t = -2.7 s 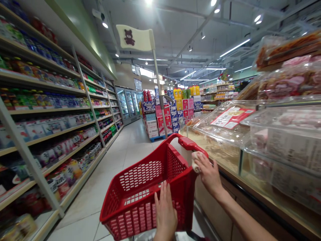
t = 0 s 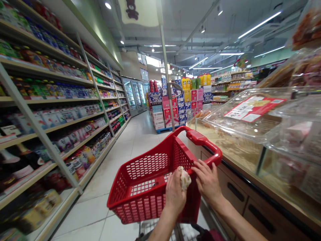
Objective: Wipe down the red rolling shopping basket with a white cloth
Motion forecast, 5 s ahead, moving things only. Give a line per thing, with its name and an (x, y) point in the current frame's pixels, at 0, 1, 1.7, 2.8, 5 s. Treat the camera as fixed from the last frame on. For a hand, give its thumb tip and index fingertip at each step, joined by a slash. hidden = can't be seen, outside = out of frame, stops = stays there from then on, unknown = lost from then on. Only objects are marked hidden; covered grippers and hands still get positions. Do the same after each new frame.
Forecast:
white cloth: (184, 178) (152, 193) (143, 192) (137, 196) (132, 193)
red rolling shopping basket: (158, 174) (160, 180) stops
left hand: (179, 184)/(182, 168) (156, 194)/(158, 184) (137, 203)/(141, 191) (136, 204)/(135, 191) (140, 197)/(141, 186)
right hand: (198, 173)/(191, 168) (189, 179)/(181, 175) (186, 180)/(180, 176) (179, 183)/(174, 178) (189, 180)/(185, 170)

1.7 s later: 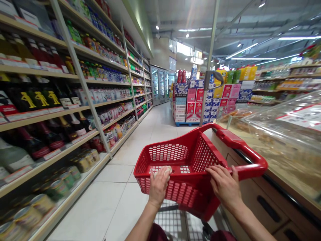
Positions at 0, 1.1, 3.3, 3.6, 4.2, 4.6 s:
white cloth: (166, 171) (160, 173) (156, 169) (172, 168) (164, 168) (165, 169)
left hand: (159, 179)/(164, 170) (158, 179)/(158, 168) (162, 174)/(164, 166) (170, 175)/(172, 166) (168, 174)/(169, 164) (167, 174)/(169, 164)
right hand: (212, 174)/(205, 169) (204, 175)/(198, 169) (215, 175)/(211, 165) stops

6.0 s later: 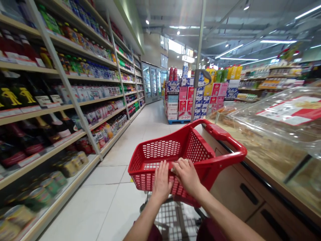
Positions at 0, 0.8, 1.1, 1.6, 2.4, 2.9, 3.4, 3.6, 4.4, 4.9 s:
white cloth: (177, 165) (182, 162) (181, 162) (195, 159) (208, 156) (230, 147) (224, 148) (210, 153) (204, 154) (209, 154)
left hand: (170, 178)/(170, 163) (171, 177)/(172, 164) (172, 178)/(173, 164) (173, 178)/(173, 165) (172, 177)/(173, 164) (173, 177)/(173, 164) (173, 177)/(174, 164) (174, 177)/(175, 164) (178, 177)/(178, 163) (178, 179)/(179, 165)
right hand: (176, 171)/(173, 164) (185, 160)/(180, 157) (177, 171)/(176, 163) (197, 163)/(191, 156) (217, 158)/(208, 153) (228, 155)/(221, 146) (225, 158)/(218, 148) (220, 160)/(211, 151) (212, 161)/(206, 153) (215, 160)/(207, 154)

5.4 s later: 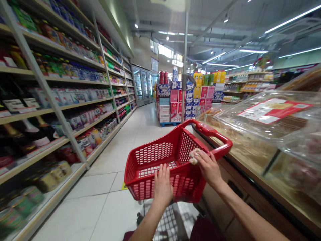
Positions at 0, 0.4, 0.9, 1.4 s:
white cloth: (194, 157) (179, 164) (151, 171) (151, 173)
left hand: (168, 184)/(169, 167) (142, 190)/(142, 174) (132, 192)/(137, 178) (132, 191)/(136, 179)
right hand: (196, 162)/(190, 157) (180, 168)/(174, 163) (153, 175)/(148, 172) (154, 175)/(151, 173)

